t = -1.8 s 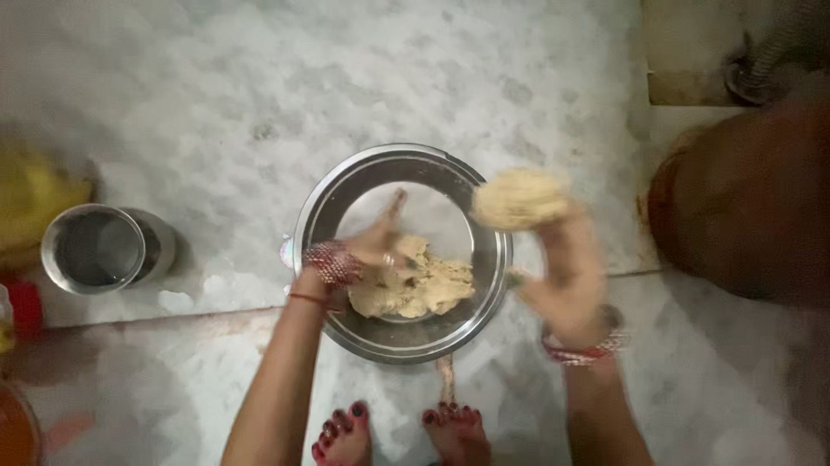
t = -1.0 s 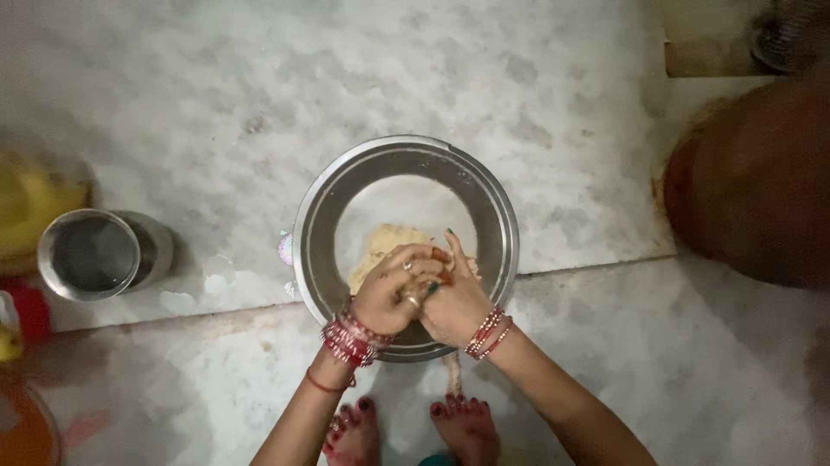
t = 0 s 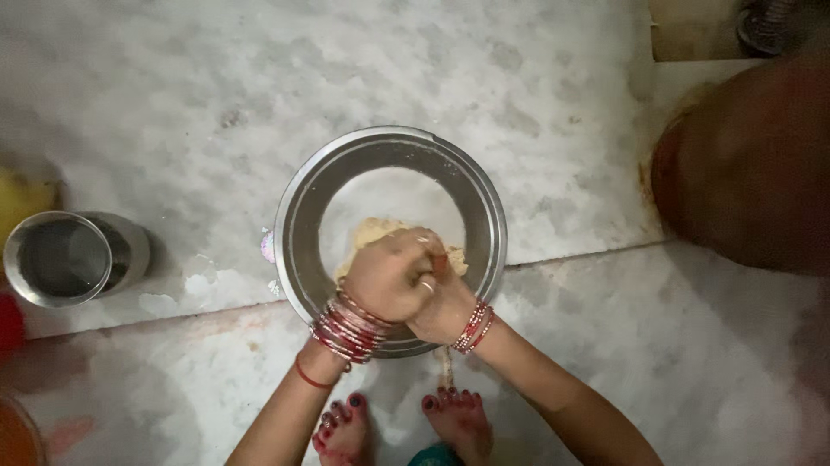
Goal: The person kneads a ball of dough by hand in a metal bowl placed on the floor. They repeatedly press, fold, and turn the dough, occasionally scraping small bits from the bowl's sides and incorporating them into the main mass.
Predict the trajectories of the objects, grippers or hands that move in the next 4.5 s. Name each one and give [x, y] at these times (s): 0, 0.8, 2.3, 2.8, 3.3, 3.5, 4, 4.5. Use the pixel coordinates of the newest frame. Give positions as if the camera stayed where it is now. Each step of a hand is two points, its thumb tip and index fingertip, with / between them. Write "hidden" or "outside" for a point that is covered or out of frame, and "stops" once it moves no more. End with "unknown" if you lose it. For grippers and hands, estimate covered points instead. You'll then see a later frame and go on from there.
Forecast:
wheat dough: [386, 243] [393, 258] [402, 255] [404, 251] [406, 247] [405, 237] [407, 234] [400, 224]
left hand: [425, 278]/[432, 265] [378, 276]/[385, 249] [395, 291]/[370, 205] [387, 268]/[397, 198] [397, 252]/[391, 195] [393, 247]/[391, 193] [397, 235]/[392, 196] [401, 200]/[387, 158]
right hand: [402, 301]/[386, 281] [422, 280]/[411, 269] [431, 284]/[402, 228] [414, 266]/[408, 189] [413, 250]/[406, 202] [417, 250]/[407, 198] [411, 229]/[412, 200] [408, 191]/[410, 165]

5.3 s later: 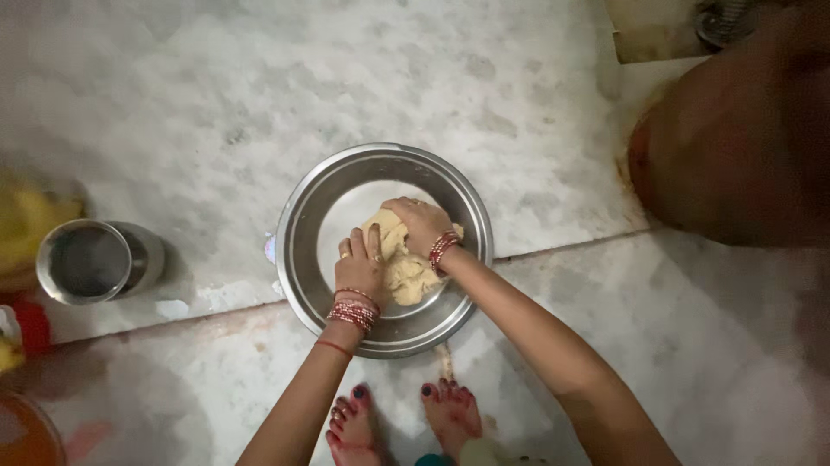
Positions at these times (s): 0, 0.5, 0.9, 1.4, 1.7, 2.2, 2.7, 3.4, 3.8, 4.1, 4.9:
wheat dough: [401, 254] [382, 252] [383, 246] [394, 230] [391, 242] [382, 238] [382, 250] [383, 260] [388, 255] stops
left hand: [385, 262]/[372, 223] [351, 246]/[356, 216] [353, 237]/[351, 212] [409, 262]/[378, 221] [432, 303]/[415, 270] [390, 270]/[395, 245] [378, 272]/[375, 258] [361, 240]/[369, 206] [376, 239]/[385, 202] [383, 231]/[386, 206] [423, 296]/[426, 261]
right hand: [409, 230]/[385, 205] [382, 288]/[391, 228] [392, 270]/[404, 221] [398, 211]/[412, 204] [404, 224]/[415, 205] [417, 254]/[400, 228] [403, 286]/[415, 237] [398, 286]/[414, 235] [391, 292]/[410, 249] [410, 295]/[411, 252] [411, 260]/[423, 259]

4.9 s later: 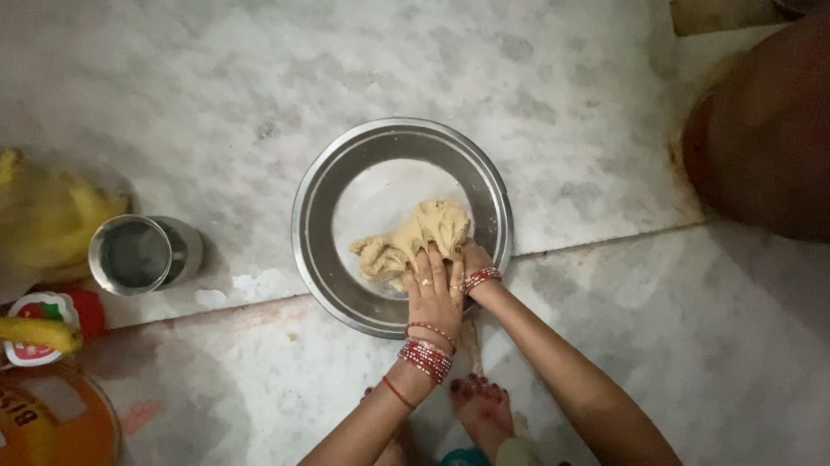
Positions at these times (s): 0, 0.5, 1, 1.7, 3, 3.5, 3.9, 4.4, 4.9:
wheat dough: [415, 241] [412, 237] [410, 238] [410, 240] [427, 250] [407, 258] [407, 259] [408, 258] [421, 227]
left hand: [453, 290]/[456, 255] [453, 289]/[454, 250] [450, 291]/[456, 252] [454, 306]/[455, 255] [397, 252]/[397, 207] [388, 223]/[387, 214] [380, 219]/[385, 210] [379, 222]/[383, 209] [449, 271]/[435, 232]
right hand: [442, 251]/[454, 250] [433, 261]/[447, 248] [433, 261]/[447, 254] [436, 248]/[456, 242] [430, 245]/[403, 186] [408, 267]/[409, 231] [434, 290]/[433, 234] [407, 261]/[424, 226] [435, 208]/[439, 208]

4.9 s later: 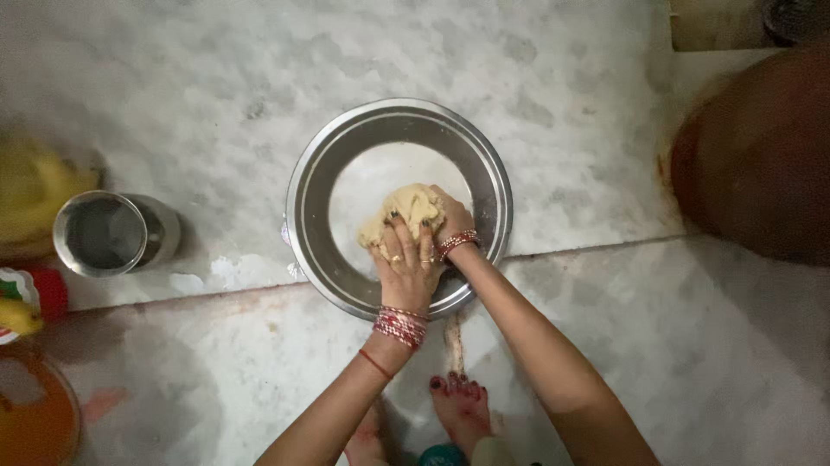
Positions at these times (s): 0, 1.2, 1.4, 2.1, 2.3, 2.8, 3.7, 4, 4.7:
wheat dough: [407, 217] [399, 235] [399, 232] [410, 236] [407, 234] [412, 212] [414, 232] [408, 247] [414, 228]
left hand: [435, 264]/[423, 223] [395, 244]/[386, 172] [392, 253]/[387, 167] [403, 254]/[396, 205] [395, 269]/[395, 204] [395, 200]/[394, 176] [403, 251]/[390, 204] [409, 314]/[384, 237] [405, 248]/[399, 196]
right hand: [422, 199]/[426, 199] [427, 233]/[419, 188] [429, 233]/[421, 209] [432, 245]/[422, 176] [422, 284]/[420, 201] [418, 210]/[425, 168] [415, 240]/[424, 197] [419, 248]/[407, 209] [415, 249]/[419, 189]

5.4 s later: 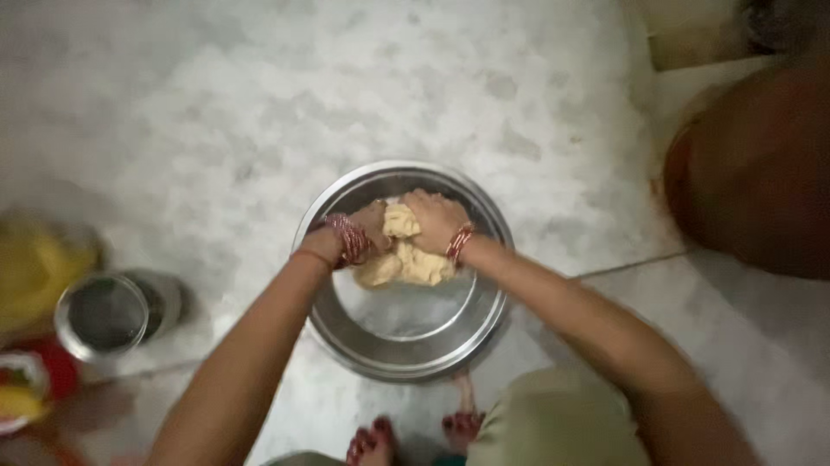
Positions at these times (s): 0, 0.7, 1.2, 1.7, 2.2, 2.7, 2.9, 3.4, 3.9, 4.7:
wheat dough: [405, 246] [387, 253] [379, 237] [372, 236] [369, 241] [378, 255] [381, 249] [381, 240] [373, 203] [377, 223]
left hand: [372, 253]/[369, 233] [371, 289]/[353, 217] [387, 277]/[344, 221] [364, 237]/[339, 210] [359, 245]/[345, 211] [362, 266]/[361, 249] [359, 259]/[363, 239] [378, 264]/[359, 217] [377, 209]/[352, 187] [367, 244]/[357, 203]
right hand: [399, 238]/[401, 205] [395, 251]/[371, 224] [376, 227]/[364, 212] [378, 222]/[374, 206] [381, 229]/[368, 205] [390, 289]/[378, 230] [394, 283]/[378, 228] [397, 254]/[383, 211] [385, 211]/[385, 171] [393, 241]/[380, 197]

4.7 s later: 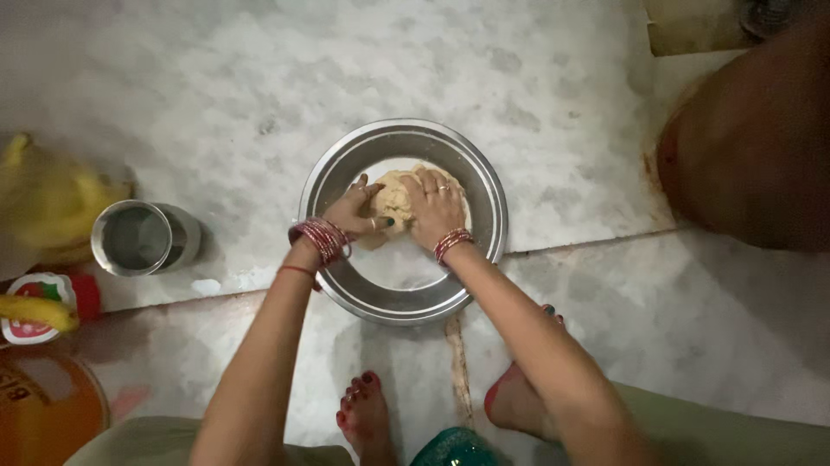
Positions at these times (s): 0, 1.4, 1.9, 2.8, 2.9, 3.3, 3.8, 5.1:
wheat dough: [399, 203] [398, 204] [429, 174] [414, 214] [419, 237] [450, 258] [432, 156] [419, 216]
wide steel bowl: [402, 221] [402, 221] [402, 221] [421, 211] [423, 228] [426, 233] [425, 209] [415, 237]
left hand: [388, 222]/[380, 183] [412, 260]/[396, 243] [414, 271]/[386, 235] [328, 227]/[318, 202] [330, 225]/[322, 200] [331, 222]/[325, 198] [336, 252]/[320, 236] [325, 214]/[320, 197]
right hand: [413, 222]/[405, 178] [361, 211]/[362, 181] [444, 178]/[451, 142] [359, 246]/[363, 233] [388, 288]/[382, 276] [439, 312]/[420, 309] [414, 137]/[423, 105] [445, 212]/[444, 168]

